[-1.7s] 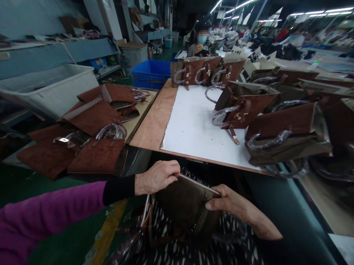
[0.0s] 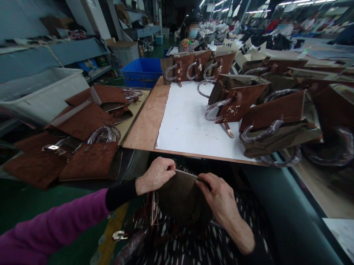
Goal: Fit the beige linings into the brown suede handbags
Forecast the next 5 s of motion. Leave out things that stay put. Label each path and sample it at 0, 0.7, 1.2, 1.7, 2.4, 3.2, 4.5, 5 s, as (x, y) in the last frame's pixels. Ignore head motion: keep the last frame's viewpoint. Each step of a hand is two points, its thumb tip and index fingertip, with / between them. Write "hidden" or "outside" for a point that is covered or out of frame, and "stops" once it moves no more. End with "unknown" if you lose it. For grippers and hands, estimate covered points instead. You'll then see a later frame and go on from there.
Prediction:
right hand: (198, 181)/(196, 180) (188, 179)/(188, 186) (187, 176)/(184, 181) (178, 175)/(176, 178) (182, 177)/(184, 186) (196, 187)/(198, 193) (210, 195)/(207, 196) (210, 190)/(209, 200)

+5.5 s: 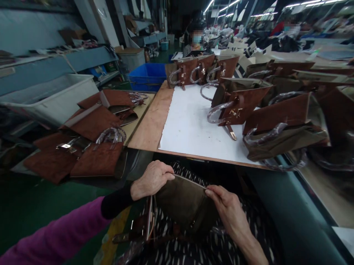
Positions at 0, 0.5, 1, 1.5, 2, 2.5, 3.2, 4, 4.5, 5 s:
brown suede handbag with beige lining: (180, 208) (178, 212) (165, 209) (161, 212) (167, 209) (151, 184) (170, 204) (168, 196) (173, 203) (173, 204)
left hand: (172, 175)/(172, 181) (169, 178)/(171, 179) (153, 177)/(156, 175) (155, 175)/(158, 178) (144, 200)/(144, 173) (131, 174)/(134, 169) (151, 182)/(157, 177) (152, 162)/(154, 164) (156, 170)/(159, 172) (164, 170)/(172, 172)
right hand: (207, 190)/(203, 192) (200, 188)/(202, 200) (164, 177)/(164, 182) (161, 178)/(162, 179) (162, 169)/(155, 172) (164, 154)/(161, 158) (184, 178)/(185, 183) (178, 169)/(182, 174) (182, 179)/(187, 185) (184, 178)/(190, 184)

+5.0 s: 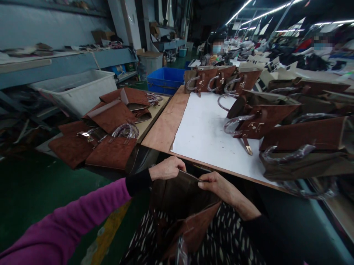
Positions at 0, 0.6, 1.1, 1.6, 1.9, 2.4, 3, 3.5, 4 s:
left hand: (177, 173)/(184, 177) (184, 176)/(186, 176) (195, 180)/(196, 181) (198, 182)/(197, 185) (199, 182)/(197, 185) (183, 174)/(184, 176) (182, 174)/(182, 177) (168, 170)/(169, 173) (172, 174)/(172, 177)
right hand: (197, 185)/(202, 192) (197, 185)/(199, 192) (199, 185)/(204, 191) (202, 184)/(201, 188) (202, 184)/(204, 190) (204, 187)/(198, 186) (189, 179)/(188, 182) (187, 179)/(187, 184) (177, 176)/(181, 183)

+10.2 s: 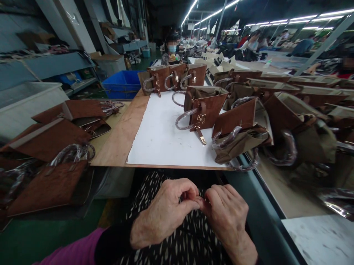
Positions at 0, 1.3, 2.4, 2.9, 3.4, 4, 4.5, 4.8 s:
brown suede handbag with beige lining: (204, 108) (204, 108) (205, 107) (198, 108) (160, 127) (153, 135) (148, 141) (148, 140)
left hand: (198, 203)/(198, 208) (187, 187)/(175, 201) (186, 97)/(187, 88) (185, 104)/(180, 106) (139, 145)/(132, 156) (114, 176)/(112, 184) (109, 184)/(113, 186) (104, 170)/(102, 171)
right hand: (199, 196)/(208, 207) (183, 217)/(201, 220) unknown

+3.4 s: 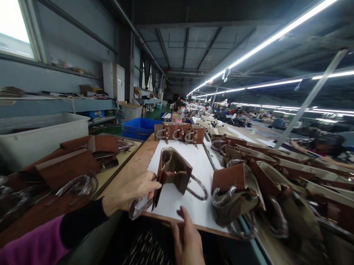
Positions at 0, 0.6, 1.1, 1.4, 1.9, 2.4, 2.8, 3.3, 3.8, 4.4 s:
brown suede handbag with beige lining: (173, 174) (161, 178) (153, 179) (155, 180) (153, 187) outside outside outside outside outside
left hand: (158, 186)/(152, 194) (138, 210)/(135, 218) (133, 218)/(133, 222) (132, 203)/(128, 204) (149, 208)/(149, 207) (118, 245)/(115, 250) (118, 230)/(137, 221) (124, 242)/(139, 232) (142, 240)/(148, 240) (144, 247)/(142, 253)
right hand: (179, 224)/(180, 207) (150, 187)/(145, 187) (172, 204)/(172, 204) (169, 177)/(176, 176) (173, 192)/(171, 193) outside outside outside outside outside/(169, 256)

